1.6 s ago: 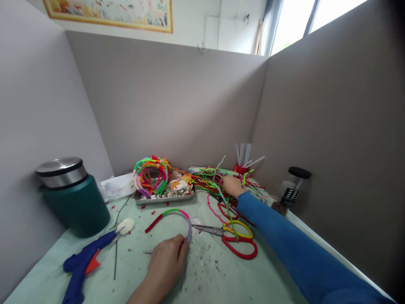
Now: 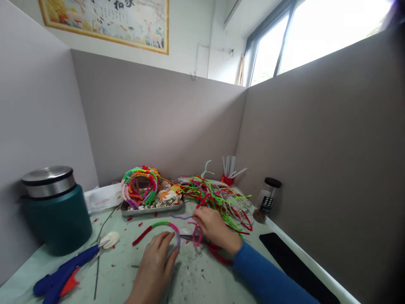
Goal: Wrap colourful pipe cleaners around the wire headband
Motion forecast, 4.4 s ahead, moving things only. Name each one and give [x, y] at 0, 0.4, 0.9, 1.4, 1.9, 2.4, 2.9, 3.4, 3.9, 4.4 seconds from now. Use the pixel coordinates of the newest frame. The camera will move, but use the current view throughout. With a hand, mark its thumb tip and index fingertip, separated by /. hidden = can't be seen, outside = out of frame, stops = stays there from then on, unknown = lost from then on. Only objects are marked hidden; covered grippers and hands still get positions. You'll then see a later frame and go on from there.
purple pipe cleaner: [185, 218] [184, 236] [188, 232] [179, 224] [197, 252] [154, 295] outside outside [149, 303] outside
pink pipe cleaner: [198, 236] [191, 250] [189, 219] stops
left hand: [175, 249]/[176, 235] [179, 246]/[182, 238] [170, 247]/[170, 241] [165, 242]/[167, 240] [166, 235]/[169, 234] [167, 237]/[171, 237] [170, 248]/[173, 249] [173, 242]/[176, 251] [171, 238]/[169, 245] [172, 242]/[171, 249]
right hand: [196, 217]/[194, 219] [189, 238]/[189, 238] [213, 194]/[210, 194] [188, 217]/[186, 230] [180, 229]/[181, 243] [172, 240]/[174, 253] [172, 243]/[171, 242] [179, 235]/[176, 238] [178, 234]/[173, 234] [175, 238]/[172, 244]

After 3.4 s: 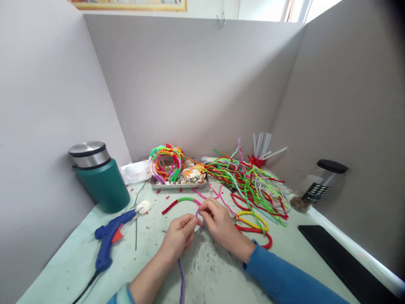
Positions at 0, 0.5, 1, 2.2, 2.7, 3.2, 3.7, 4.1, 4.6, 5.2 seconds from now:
purple pipe cleaner: [180, 269] [178, 266] [177, 270] [177, 265] [181, 261] [191, 259] [182, 252] [204, 224] [199, 215] [209, 198]
left hand: [198, 218]/[201, 226] [196, 214]/[194, 220] [197, 217]/[196, 223] [200, 221]/[198, 230] [199, 219]/[199, 226] [204, 226]/[207, 227] [201, 221]/[203, 231] [208, 234]/[208, 241] [204, 227]/[206, 233] [205, 230]/[208, 231]
right hand: [204, 212]/[201, 214] [203, 211]/[198, 210] [200, 214]/[197, 219] [199, 216]/[200, 219] [197, 214]/[198, 216] [202, 205]/[205, 210] [196, 214]/[199, 219] [215, 191]/[219, 200] [200, 211]/[201, 215] [203, 204]/[210, 212]

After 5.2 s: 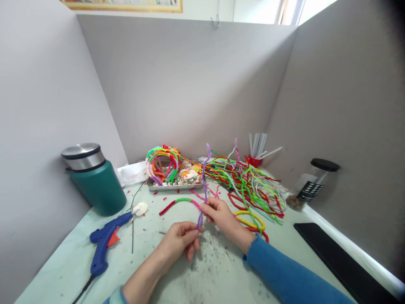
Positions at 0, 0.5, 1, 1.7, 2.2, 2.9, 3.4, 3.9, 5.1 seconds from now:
wire headband wrapped in coloured pipe cleaners: [189, 200] [189, 200] [189, 200] [189, 200] [190, 201] [199, 200] stops
purple pipe cleaner: [206, 198] [204, 214] [187, 250] [170, 274] [174, 267] [171, 270] [172, 269] stops
left hand: [202, 231]/[205, 231] [201, 225]/[209, 234] [185, 210]/[189, 208] [200, 225]/[202, 229] [189, 213]/[187, 216] [193, 217]/[192, 222] [193, 217]/[195, 217] [193, 215]/[194, 224] [192, 217]/[191, 221]
right hand: [201, 205]/[208, 212] [205, 200]/[208, 209] [191, 251]/[198, 258] [202, 205]/[203, 206] [202, 221]/[196, 220] [202, 207]/[200, 207] [195, 218]/[195, 219] [198, 218]/[192, 214] [196, 219]/[192, 217]

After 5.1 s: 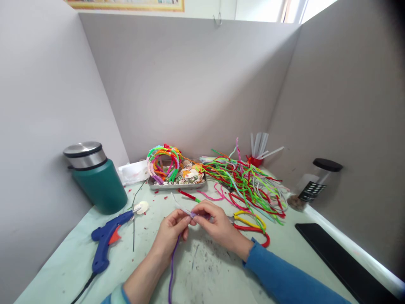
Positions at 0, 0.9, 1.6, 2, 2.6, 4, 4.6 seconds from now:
wire headband wrapped in coloured pipe cleaners: [199, 202] [206, 204] [208, 204] [209, 204] [207, 202] [210, 206] [208, 207]
purple pipe cleaner: [173, 264] [170, 263] [171, 264] [170, 259] [196, 260] [205, 183] [209, 191]
right hand: [197, 218]/[192, 216] [196, 222]/[193, 223] [197, 221]/[194, 221] [198, 219]/[193, 218] [200, 216]/[196, 217] [198, 222]/[194, 224] [196, 225]/[194, 225]

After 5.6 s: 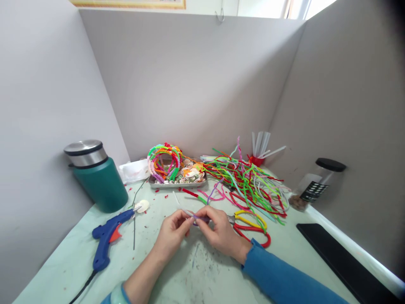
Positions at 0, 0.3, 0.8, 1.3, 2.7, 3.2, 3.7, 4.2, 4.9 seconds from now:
wire headband wrapped in coloured pipe cleaners: [206, 203] [209, 203] [211, 204] [213, 203] [216, 204] [218, 202] [215, 204] [203, 194] [202, 191]
purple pipe cleaner: [211, 194] [198, 233] [192, 237] [190, 233] [161, 205] [167, 212] [159, 220] [155, 226] [158, 229]
right hand: [200, 221]/[197, 220] [199, 222]/[196, 221] [199, 221]/[194, 220] [201, 218]/[198, 218] [202, 225]/[202, 226] [206, 217]/[206, 220] [202, 224]/[201, 224] [201, 224]/[200, 225] [200, 210]/[201, 216]

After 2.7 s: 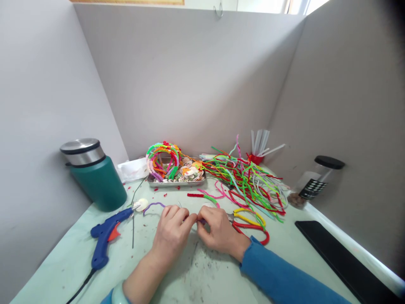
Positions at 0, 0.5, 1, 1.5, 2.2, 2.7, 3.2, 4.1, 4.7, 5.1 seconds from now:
wire headband wrapped in coloured pipe cleaners: [215, 202] [217, 200] [214, 202] [202, 192] [201, 189] [200, 189] [199, 189] [200, 183] [200, 187] [200, 188]
purple pipe cleaner: [159, 203] [165, 211] [158, 218] [154, 225] [156, 227] [156, 206] [160, 204] [168, 206] [167, 212] [187, 240]
right hand: [201, 224]/[201, 224] [205, 215]/[205, 218] [201, 222]/[200, 222] [200, 222]/[199, 223] [199, 208]/[200, 214] [197, 211]/[198, 215] [201, 205]/[202, 211] [199, 210]/[200, 213] stops

